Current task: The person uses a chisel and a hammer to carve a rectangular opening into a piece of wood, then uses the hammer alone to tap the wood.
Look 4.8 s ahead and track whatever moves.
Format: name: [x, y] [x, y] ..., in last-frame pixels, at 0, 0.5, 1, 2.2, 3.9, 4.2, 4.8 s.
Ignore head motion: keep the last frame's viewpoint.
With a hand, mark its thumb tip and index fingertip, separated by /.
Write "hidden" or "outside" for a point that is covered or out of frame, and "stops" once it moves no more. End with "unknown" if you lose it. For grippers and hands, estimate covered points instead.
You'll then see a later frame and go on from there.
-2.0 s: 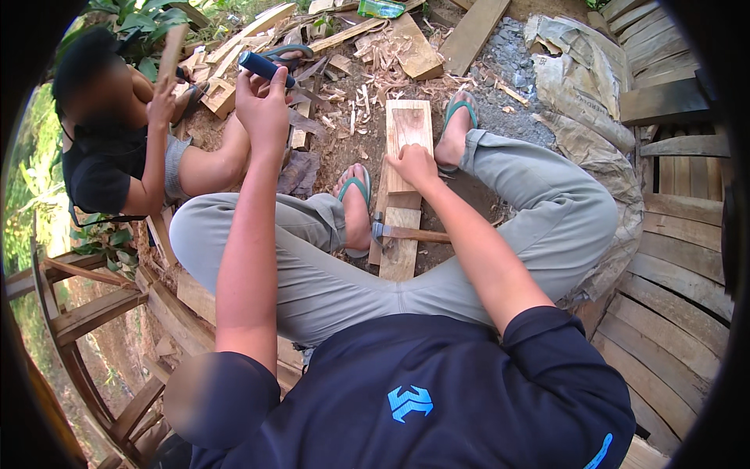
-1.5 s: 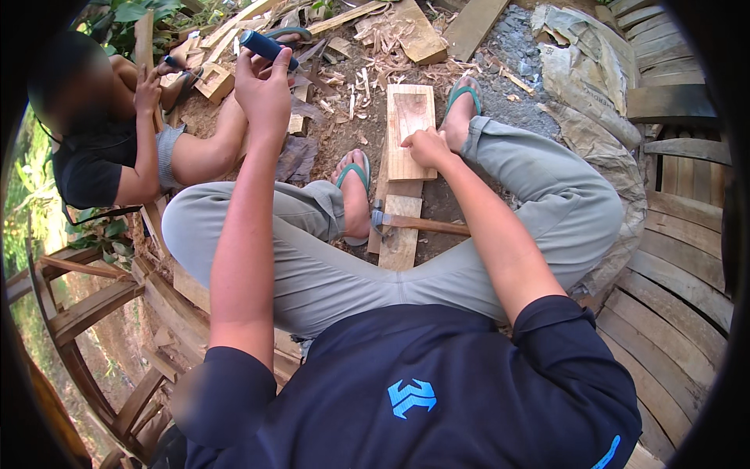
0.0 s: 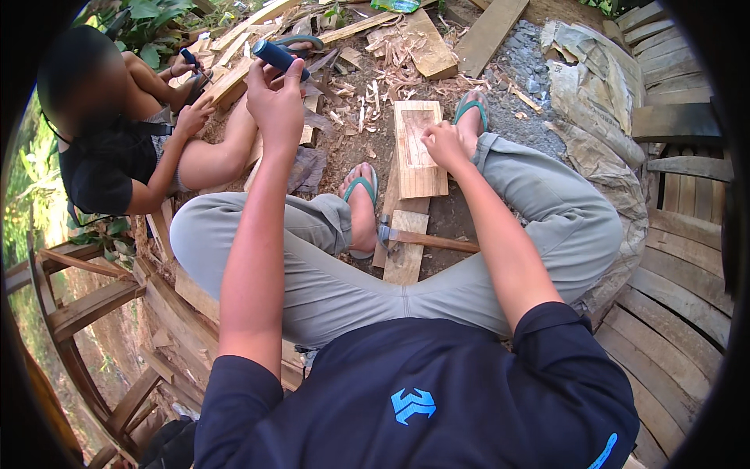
blue-handled chisel: [299, 70] [294, 69] [280, 66] [266, 73] [285, 51] [286, 56] [299, 65]
wood block with rectangular recess: [420, 149] [423, 146] [404, 127] [410, 151] [419, 148] [415, 148] [417, 165]
left hand: [300, 59]/[284, 55] [296, 60]/[279, 58] [276, 58]/[259, 58] [261, 61]/[243, 64] [304, 60]/[274, 55] [304, 67]/[271, 58] [301, 54]/[281, 50]
right hand: [426, 141]/[427, 137] [441, 148]/[445, 144] [422, 116]/[418, 99] [423, 143]/[413, 124] [428, 126]/[433, 109] [424, 160]/[415, 145] [422, 184]/[430, 166]

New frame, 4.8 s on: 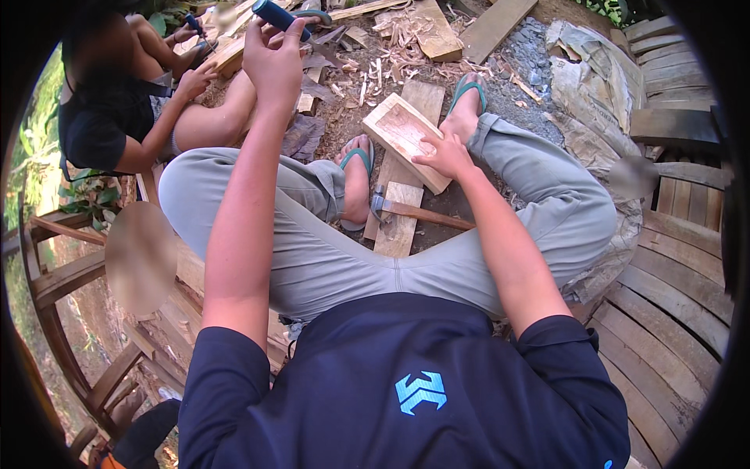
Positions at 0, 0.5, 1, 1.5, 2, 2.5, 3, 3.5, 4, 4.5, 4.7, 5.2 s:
blue-handled chisel: [299, 30] [287, 40] stops
wood block with rectangular recess: [409, 142] [403, 143] [402, 142] [405, 141] [400, 142] [402, 143] [405, 140] [408, 126] [409, 130] [407, 127] [408, 128] [404, 134]
left hand: [301, 20]/[282, 16] [287, 27]/[266, 27] [290, 29]/[269, 26] stops
right hand: [414, 161]/[422, 144] [410, 174]/[417, 160] [413, 156]/[413, 154] [411, 143]/[407, 130] [411, 147]/[411, 138] [403, 147]/[405, 132] [407, 171]/[428, 109] [398, 155]/[440, 110] [406, 140]/[438, 118] [383, 172]/[397, 139] [390, 176]/[397, 138] [388, 158]/[396, 148]

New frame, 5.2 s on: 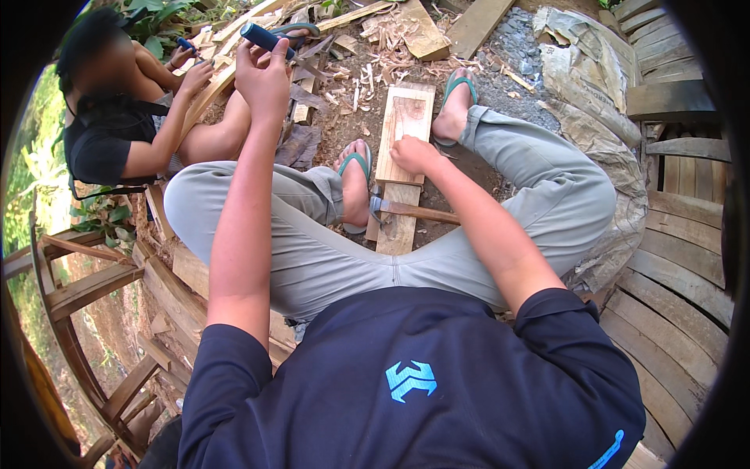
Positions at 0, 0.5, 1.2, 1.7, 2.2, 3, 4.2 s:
blue-handled chisel: [286, 50] [284, 51] [289, 43] [270, 48] [251, 39] [181, 172] hidden
claw hammer with wooden handle: [418, 211] [418, 211] [422, 207] [423, 195] [447, 160] [525, 15] [462, 112]
left hand: [285, 40]/[268, 40] [283, 40]/[267, 40] [292, 35]/[270, 32] [259, 37]/[250, 36] [242, 26]/[226, 29] [176, 161]/[169, 146] [308, 126]/[304, 120]
right hand: [389, 157]/[398, 147] [397, 147]/[410, 150] [435, 218]/[433, 203] [426, 204]/[427, 197] [455, 167]/[451, 160] [554, 55]/[543, 20] [462, 121]/[467, 114]

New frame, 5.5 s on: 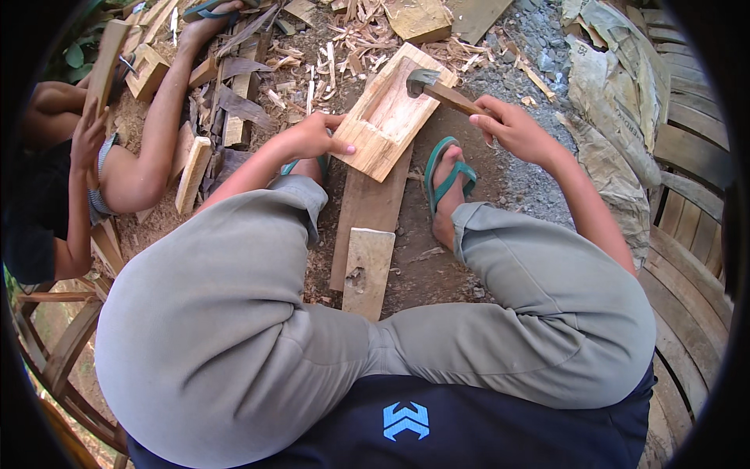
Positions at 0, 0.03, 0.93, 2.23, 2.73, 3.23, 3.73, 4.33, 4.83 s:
wood block with rectangular recess: [393, 113] [393, 115] [391, 130] [388, 126] [382, 125] [386, 123] [383, 125] [381, 121] [382, 118]
claw hammer with wooden handle: [469, 107] [468, 108] [461, 121] [454, 122] [457, 102] [450, 116] [460, 93] [460, 89] [442, 111]
right hand: [475, 118]/[477, 119] [475, 119]/[476, 119] [475, 134]/[475, 112] [461, 131]/[473, 129] [462, 121]/[476, 121] [458, 121]/[472, 125] [458, 107]/[469, 120] [457, 110]/[473, 117] [447, 118]/[464, 117]

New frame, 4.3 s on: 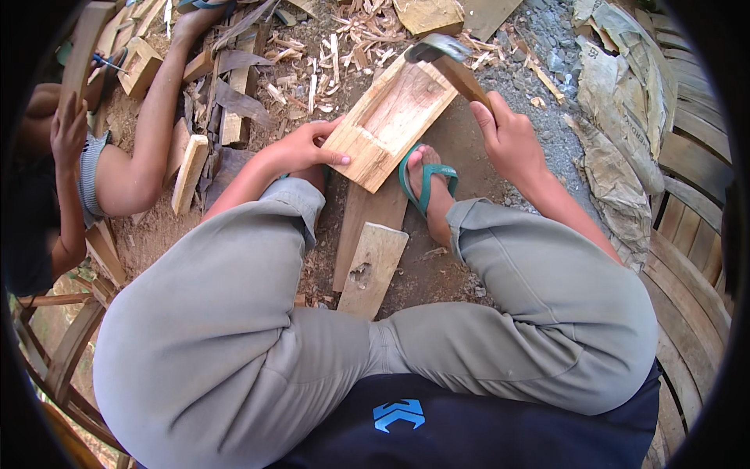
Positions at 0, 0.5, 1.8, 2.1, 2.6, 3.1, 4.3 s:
claw hammer with wooden handle: [473, 91] [453, 112] [452, 104] [449, 108] stops
right hand: [469, 114]/[485, 120] [458, 121]/[475, 120] [459, 116]/[477, 114] [457, 118]/[476, 116] [449, 128]/[465, 132] [451, 122]/[468, 128] [451, 116]/[471, 124]

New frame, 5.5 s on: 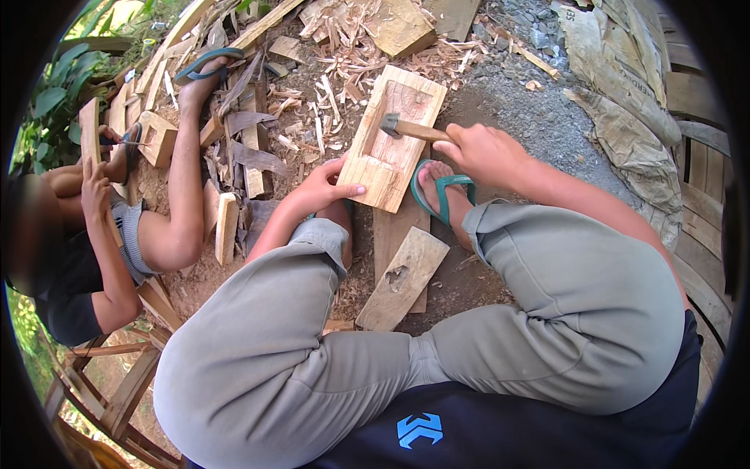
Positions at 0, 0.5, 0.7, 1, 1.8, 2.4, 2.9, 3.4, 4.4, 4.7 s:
claw hammer with wooden handle: [443, 137] [437, 110] [433, 129] [426, 118] [441, 131] [436, 132] [425, 110] [433, 125] [437, 118] [440, 129]
right hand: [439, 137]/[460, 139] [433, 128]/[450, 130] [433, 132]/[453, 132] [427, 126]/[451, 123] [437, 135]/[457, 134] [431, 138]/[454, 140] [429, 120]/[448, 124] [429, 124]/[450, 127] [431, 133]/[450, 136] [433, 136]/[454, 137]

